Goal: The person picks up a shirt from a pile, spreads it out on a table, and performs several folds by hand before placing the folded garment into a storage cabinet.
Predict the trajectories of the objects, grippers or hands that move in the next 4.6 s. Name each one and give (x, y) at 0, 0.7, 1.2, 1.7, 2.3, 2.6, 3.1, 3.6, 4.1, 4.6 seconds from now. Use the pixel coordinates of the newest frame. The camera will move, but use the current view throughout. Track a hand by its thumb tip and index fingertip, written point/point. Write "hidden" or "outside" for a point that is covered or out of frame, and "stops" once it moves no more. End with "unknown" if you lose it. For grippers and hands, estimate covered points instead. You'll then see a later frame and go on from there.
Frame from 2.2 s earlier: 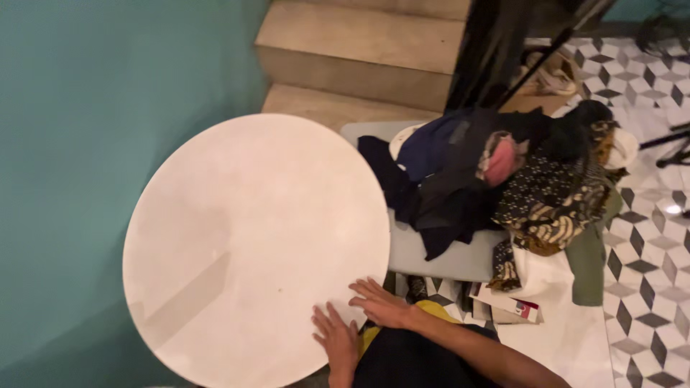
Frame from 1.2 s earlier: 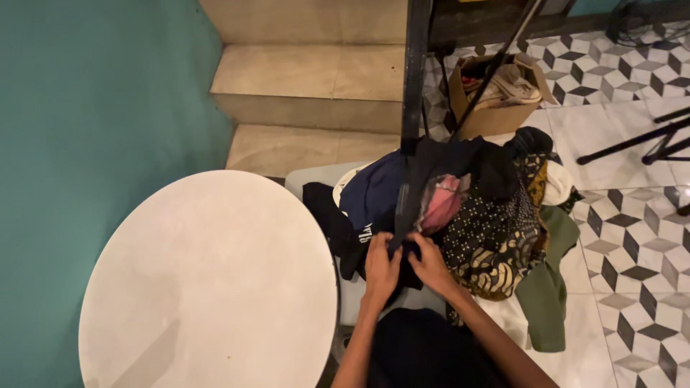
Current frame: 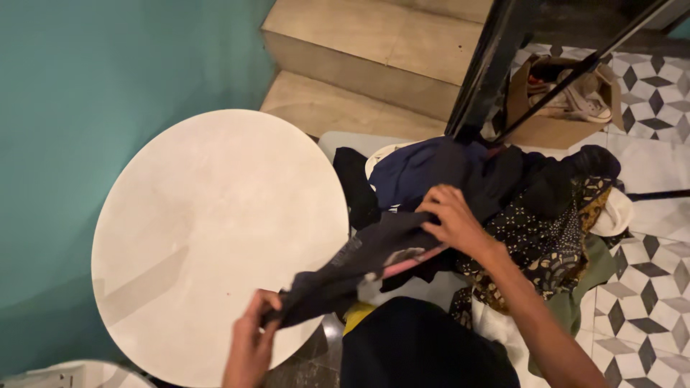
black T-shirt with lion print: (394, 246) (256, 262) (276, 228) (182, 142) (248, 209) (250, 204) (250, 211) (266, 238) stops
left hand: (278, 320)/(278, 306) outside (72, 228)/(64, 225) outside (198, 298)/(181, 297) (234, 313)/(223, 322) (218, 331)/(218, 327) (226, 372)/(208, 370) (206, 325)/(179, 325) (169, 284)/(151, 279)
right hand: (424, 226)/(419, 213) (332, 146)/(349, 127) (321, 95)/(323, 87) (269, 223)/(253, 193) (249, 326)/(235, 315) (334, 213)/(336, 201) (339, 187)/(347, 191) (371, 234)/(392, 213) (342, 250)/(343, 225) (320, 222)/(317, 204)

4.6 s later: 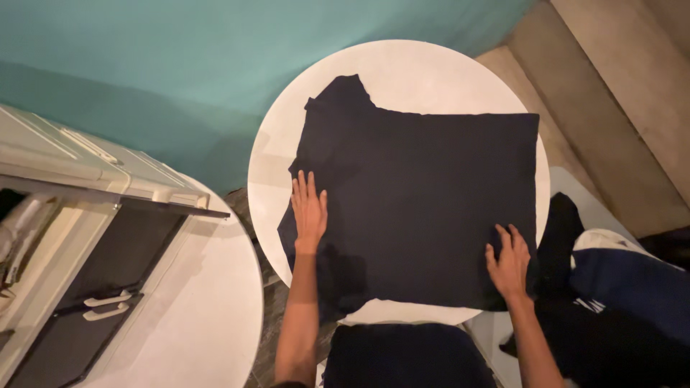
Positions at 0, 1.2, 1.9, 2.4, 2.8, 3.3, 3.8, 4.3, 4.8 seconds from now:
black T-shirt with lion print: (412, 207) (413, 174) (404, 171) (404, 171) (404, 171) (401, 176) (404, 184) (403, 188) (399, 182)
left hand: (321, 191)/(308, 173) (350, 107)/(333, 86) (348, 173)/(335, 150) (342, 198)/(333, 180) (337, 225)/(321, 201) (305, 275)/(281, 270) (305, 295)/(308, 300) (316, 309)/(294, 306) (287, 321)/(284, 319)
right hand: (491, 246)/(502, 227) (493, 117)/(515, 96) (480, 184)/(489, 161) (457, 215)/(463, 193) (479, 235)/(494, 212) (511, 272)/(532, 264) (532, 277)/(536, 277) (514, 296)/(530, 290) (511, 293)/(530, 287)

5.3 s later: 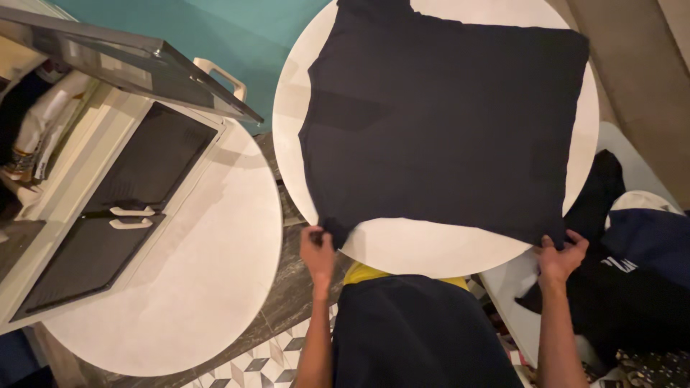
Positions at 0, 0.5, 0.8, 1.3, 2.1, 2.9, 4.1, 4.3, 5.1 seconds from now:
left hand: (327, 234)/(321, 230) (318, 230)/(320, 219) (340, 215)/(335, 198) (328, 227)/(323, 214) (351, 229)/(321, 205) (371, 180)/(347, 157) (382, 102)/(373, 75) (422, 81)/(420, 55) (458, 50)/(461, 15)
right hand: (545, 235)/(569, 229) (536, 224)/(549, 212) (479, 220)/(488, 203) (359, 250)/(371, 255) (387, 224)/(382, 204) (428, 163)/(446, 134) (541, 120)/(558, 98) (508, 91)/(511, 71) (478, 48)/(486, 19)

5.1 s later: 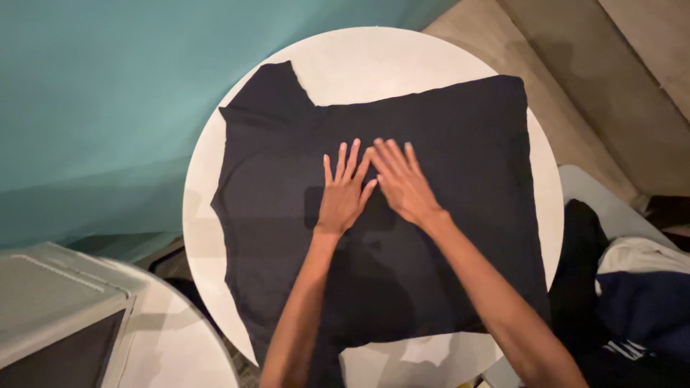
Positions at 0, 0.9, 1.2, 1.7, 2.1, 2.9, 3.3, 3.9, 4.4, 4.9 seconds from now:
left hand: (367, 181)/(357, 147) (318, 219)/(303, 189) (273, 216)/(246, 190) (325, 271)/(310, 240) (320, 289)/(303, 263) (282, 320)/(257, 302) (275, 312)/(248, 295) (287, 321)/(272, 302) (295, 338)/(267, 311) (358, 288)/(350, 258)
right hand: (387, 175)/(385, 144) (427, 216)/(430, 181) (492, 196)/(508, 163) (434, 263)/(437, 229) (471, 274)/(480, 242) (513, 300)/(531, 265) (454, 304)/(453, 275) (442, 319)/(447, 290) (481, 322)/(503, 290) (389, 285)/(388, 255)

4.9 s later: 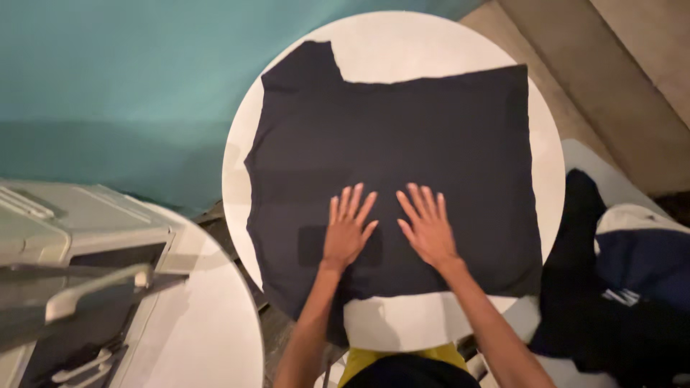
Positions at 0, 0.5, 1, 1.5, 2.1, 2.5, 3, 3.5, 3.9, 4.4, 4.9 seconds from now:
black T-shirt with lion print: (390, 189) (390, 189) (390, 189) (390, 189) (390, 189) (390, 189) (390, 189) (390, 189) (390, 189) (381, 206) (378, 203)
left hand: (375, 223)/(370, 194) (340, 199)/(324, 172) (312, 166)/(294, 139) (374, 149)/(371, 121) (295, 136)/(274, 110) (327, 139)/(313, 110) (339, 172)/(325, 146) (301, 217)/(285, 193) (306, 259)/(288, 237) (272, 302)/(251, 292) (284, 336)/(279, 328)
right hand: (403, 223)/(405, 194) (469, 197)/(482, 173) (459, 156)/(474, 126) (397, 150)/(398, 121) (486, 118)/(506, 90) (447, 136)/(454, 104) (447, 171)/(456, 143) (494, 215)/(509, 186) (457, 254)/(464, 225) (515, 279)/(535, 262) (508, 283)/(524, 283)

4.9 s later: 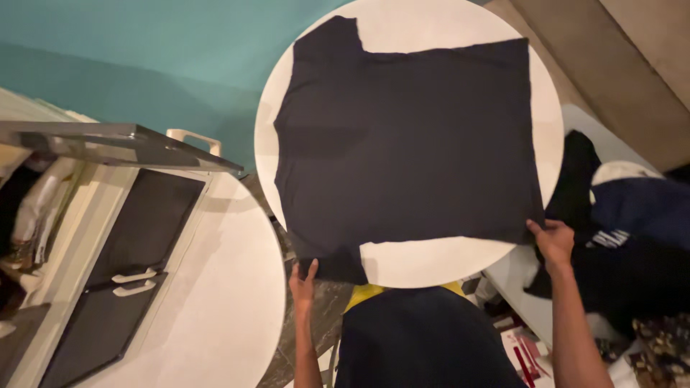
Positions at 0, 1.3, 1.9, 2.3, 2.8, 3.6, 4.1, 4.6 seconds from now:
black T-shirt with lion print: (404, 149) (402, 142) (407, 111) (412, 116) (409, 113) (405, 123) stops
left hand: (314, 262)/(309, 259) (299, 247)/(291, 238) (289, 104)/(286, 100) (289, 180)/(278, 179) (282, 184)/(280, 185) (277, 199)/(278, 200) stops
right hand: (527, 219)/(543, 221) (534, 227)/(533, 211) (525, 136)/(533, 134) (531, 173)/(546, 167) (539, 172)/(542, 174) (540, 182)/(541, 180) stops

